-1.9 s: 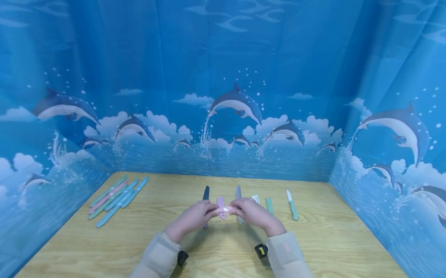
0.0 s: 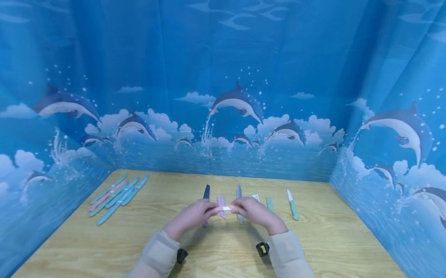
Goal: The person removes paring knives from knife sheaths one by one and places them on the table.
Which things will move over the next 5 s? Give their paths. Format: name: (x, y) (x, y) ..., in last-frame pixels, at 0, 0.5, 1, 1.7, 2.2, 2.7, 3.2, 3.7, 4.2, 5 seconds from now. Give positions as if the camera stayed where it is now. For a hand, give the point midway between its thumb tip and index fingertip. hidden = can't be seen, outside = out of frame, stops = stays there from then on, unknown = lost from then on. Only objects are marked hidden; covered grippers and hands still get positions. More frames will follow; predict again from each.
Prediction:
pink paring knife with white blade: (218, 208) (218, 208) (218, 208) (218, 208) (217, 208) (217, 208) (217, 209) (216, 208) (216, 208) (202, 197)
small pink knife sheath: (232, 208) (234, 208) (234, 208) (236, 207) (236, 206) (237, 207) (237, 207) (237, 207) (238, 207) (253, 198)
left hand: (217, 212) (218, 212) (217, 212) (216, 212) (216, 212) (215, 212) (215, 213) (214, 213) (214, 213) (197, 202)
right hand: (230, 212) (230, 211) (231, 211) (233, 210) (233, 210) (233, 210) (234, 210) (235, 210) (235, 210) (250, 201)

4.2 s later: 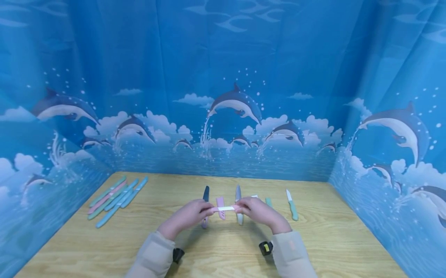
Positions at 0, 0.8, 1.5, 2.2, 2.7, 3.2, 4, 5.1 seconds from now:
pink paring knife with white blade: (215, 209) (201, 198) (169, 194) (168, 200) (166, 200) (168, 200) (164, 206) (164, 206)
small pink knife sheath: (237, 208) (252, 198) (195, 197) hidden hidden hidden hidden hidden
left hand: (213, 213) (197, 203) (164, 202) (162, 207) (162, 206) (165, 206) (147, 190) (137, 199)
right hand: (234, 210) (249, 201) (195, 199) (177, 212) (182, 212) (184, 210) stops

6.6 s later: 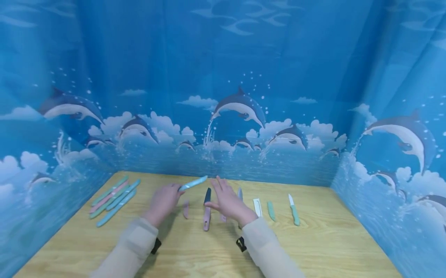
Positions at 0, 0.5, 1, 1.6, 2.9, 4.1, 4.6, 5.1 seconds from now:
blue paring knife with white blade: (184, 188) (216, 207) (229, 216) (235, 217) stops
blue knife sheath: (198, 181) (224, 205) (238, 216) (243, 216) (245, 217) stops
left hand: (182, 192) (217, 210) (230, 219) stops
right hand: (207, 192) (222, 206) (234, 219) (238, 219) stops

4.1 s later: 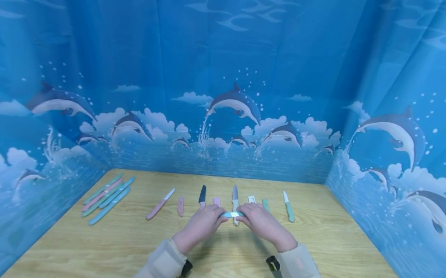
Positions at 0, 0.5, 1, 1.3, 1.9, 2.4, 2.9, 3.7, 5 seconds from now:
blue paring knife with white blade: (229, 215) (229, 215) (229, 215) (229, 215) (228, 214) (228, 214) (228, 214) (228, 211) (277, 237)
blue knife sheath: (240, 214) (241, 214) (242, 214) (243, 214) (244, 213) (245, 213) (248, 212) (258, 206) (309, 228)
left hand: (227, 219) (227, 218) (226, 219) (226, 219) (226, 219) (226, 218) (226, 218) (225, 216) (279, 243)
right hand: (235, 217) (235, 218) (235, 217) (236, 217) (237, 217) (239, 216) (240, 216) (254, 209) (308, 230)

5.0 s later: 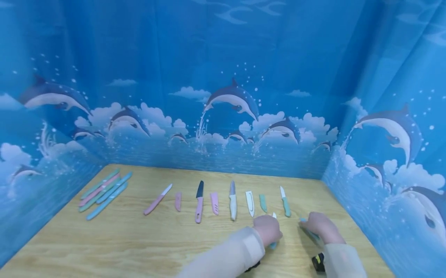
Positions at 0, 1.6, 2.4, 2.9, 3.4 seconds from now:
blue paring knife with white blade: (274, 232) (287, 237) stops
blue knife sheath: (305, 223) (304, 234) stops
left hand: (276, 238) (287, 234) (203, 169) (133, 179) (110, 193)

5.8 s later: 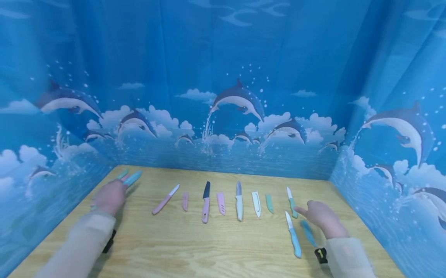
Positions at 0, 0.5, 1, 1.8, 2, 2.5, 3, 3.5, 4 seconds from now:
blue paring knife with matching sheath: (124, 185) (176, 185) (221, 203) (231, 216) (234, 218) (235, 217) stops
left hand: (132, 179) (176, 190) (218, 209) (230, 219) stops
right hand: (299, 209) (266, 199) (247, 203) (237, 216) (239, 217) (241, 218) stops

